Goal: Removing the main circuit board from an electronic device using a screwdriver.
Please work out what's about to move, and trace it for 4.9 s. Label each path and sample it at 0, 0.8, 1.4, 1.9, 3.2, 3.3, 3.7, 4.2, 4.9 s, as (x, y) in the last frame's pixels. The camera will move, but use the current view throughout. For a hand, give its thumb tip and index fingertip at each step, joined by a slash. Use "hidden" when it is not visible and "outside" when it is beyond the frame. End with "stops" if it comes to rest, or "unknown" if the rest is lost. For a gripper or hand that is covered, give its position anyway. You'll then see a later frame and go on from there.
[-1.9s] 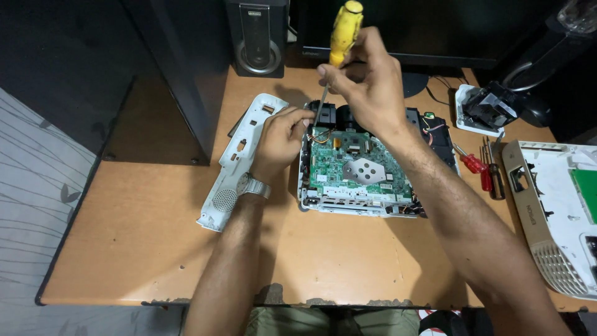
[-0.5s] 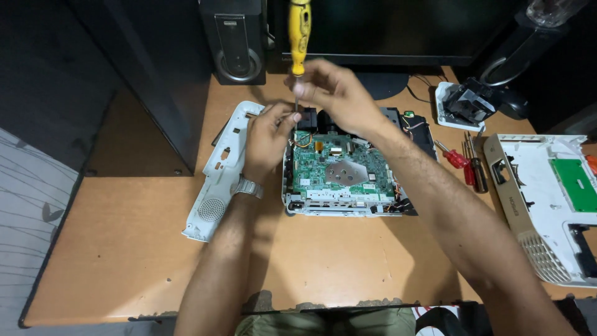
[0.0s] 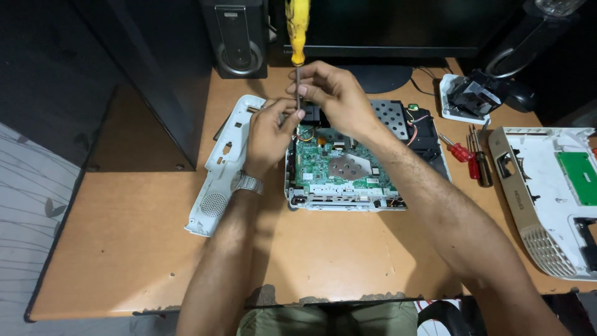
yellow-handled screwdriver: (298, 49) (310, 52) (413, 44) (578, 93) (553, 96) (549, 96) (475, 108) (449, 126) (427, 136)
left hand: (301, 111)/(303, 108) (300, 125)/(301, 114) (297, 113)/(301, 106) (357, 114)/(359, 111) (457, 71)/(450, 78) (449, 80)/(459, 83) (360, 128)/(360, 125) (295, 130)/(296, 132) (304, 143)/(299, 131)
right hand: (296, 88)/(287, 75) (298, 88)/(295, 82) (376, 74)/(377, 55) (549, 113)/(546, 126) (530, 119)/(527, 125) (531, 119)/(525, 125) (465, 128)/(465, 143) (430, 156)/(441, 160) (406, 170)/(422, 169)

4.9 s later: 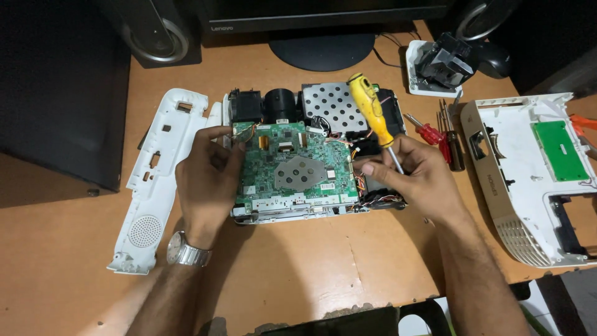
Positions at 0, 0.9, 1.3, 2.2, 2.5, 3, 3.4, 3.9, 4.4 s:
yellow-handled screwdriver: (381, 129) (392, 130) (387, 130) (388, 129) (387, 127) (387, 126) (396, 121) (386, 125) (384, 124)
left hand: (236, 148)/(229, 133) (231, 143)/(225, 134) (234, 144)/(230, 137) (244, 147)/(232, 123) (227, 131)/(228, 127) (228, 127)/(229, 129) (226, 122)/(226, 116) (215, 127)/(217, 113) (219, 130)/(223, 110)
right hand: (359, 172)/(377, 168) (368, 165)/(386, 167) (366, 164)/(387, 174) (371, 167)/(399, 174) (365, 160)/(384, 170) (369, 157)/(387, 172) (381, 152)/(400, 164) (372, 169)/(390, 167) (367, 176)/(387, 163)

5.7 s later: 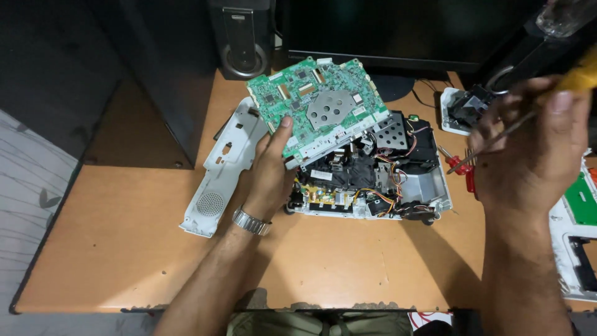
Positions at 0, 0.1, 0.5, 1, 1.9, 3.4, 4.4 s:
yellow-handled screwdriver: (564, 89) (520, 81) (427, 84) (389, 113) (332, 131) (329, 133) (303, 142)
green main circuit board: (319, 108) (317, 106) (317, 108) (308, 107) (298, 103) (286, 100) (285, 103)
left hand: (287, 120)/(282, 125) (288, 119)/(281, 126) (288, 121)/(293, 120) (285, 119)/(272, 152) (282, 120)/(274, 151) (268, 117)/(276, 132) (267, 118)/(263, 150)
right hand: (552, 95)/(537, 86) (491, 107)/(485, 89) (383, 95)/(563, 18) (355, 112)/(469, 76) (313, 151)/(361, 115) (310, 142)/(323, 112) (312, 142)/(309, 118)

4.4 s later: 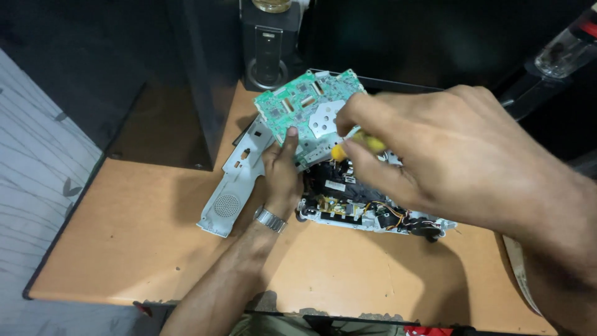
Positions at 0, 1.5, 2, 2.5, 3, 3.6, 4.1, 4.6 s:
yellow-handled screwdriver: (343, 149) (371, 139) (376, 133) (381, 134) (387, 131) (392, 138) (471, 147) (520, 216)
left hand: (292, 129)/(285, 158) (288, 127)/(278, 161) (288, 127)/(279, 161) (287, 127)/(279, 159) (288, 129)/(300, 148) (287, 129)/(280, 159) (286, 129)/(299, 125) (296, 122)/(282, 135)
right hand: (353, 150)/(350, 129) (387, 132)/(373, 114) (384, 121)/(385, 113) (389, 139)/(389, 111) (400, 134)/(405, 101) (406, 128)/(420, 111) (504, 141)/(525, 141) (528, 221)/(536, 230)

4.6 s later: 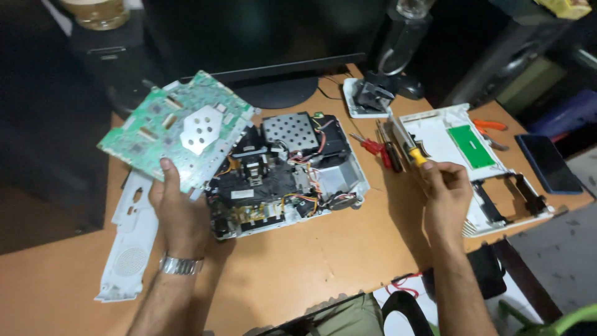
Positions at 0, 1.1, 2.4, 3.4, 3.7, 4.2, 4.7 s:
yellow-handled screwdriver: (419, 159) (380, 187) (376, 192) (408, 181) stops
green main circuit board: (182, 131) (255, 161) (231, 158) stops
left hand: (163, 146)/(168, 161) (230, 137)/(216, 151) (319, 127)/(321, 106) (351, 113)/(352, 99) (353, 113)/(349, 93) (353, 105)/(352, 102) (342, 83)/(341, 87)
right hand: (426, 161)/(435, 167) (387, 197)/(387, 183) (385, 202)/(383, 190) (411, 190)/(414, 182) stops

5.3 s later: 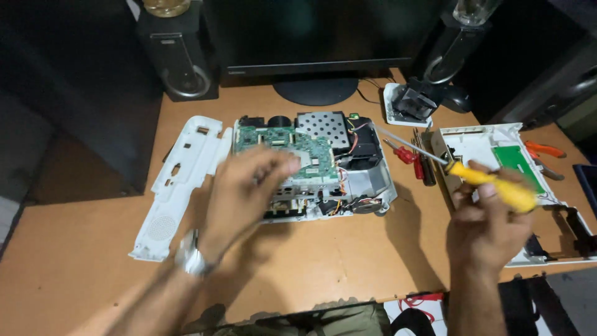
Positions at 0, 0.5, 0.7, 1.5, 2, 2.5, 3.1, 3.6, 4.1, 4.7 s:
yellow-handled screwdriver: (466, 174) (412, 111) (402, 103) (431, 102) (402, 101) (391, 102) (390, 99) (364, 97) (361, 90) (359, 90)
green main circuit board: (287, 155) (287, 157) (289, 157) (282, 141) (283, 148) (281, 149) stops
left hand: (296, 169)/(297, 168) (231, 158)/(223, 166) (246, 160)/(239, 178) (231, 146)/(229, 156) (232, 152)/(233, 165) stops
right hand: (483, 184)/(500, 173) (437, 77)/(501, 35) (429, 66)/(463, 21) (493, 74)/(507, 30) (449, 72)/(458, 37) (434, 73)/(442, 38) (430, 72)/(439, 35) (381, 55)/(401, 38) (371, 55)/(384, 32) (373, 55)/(379, 24)

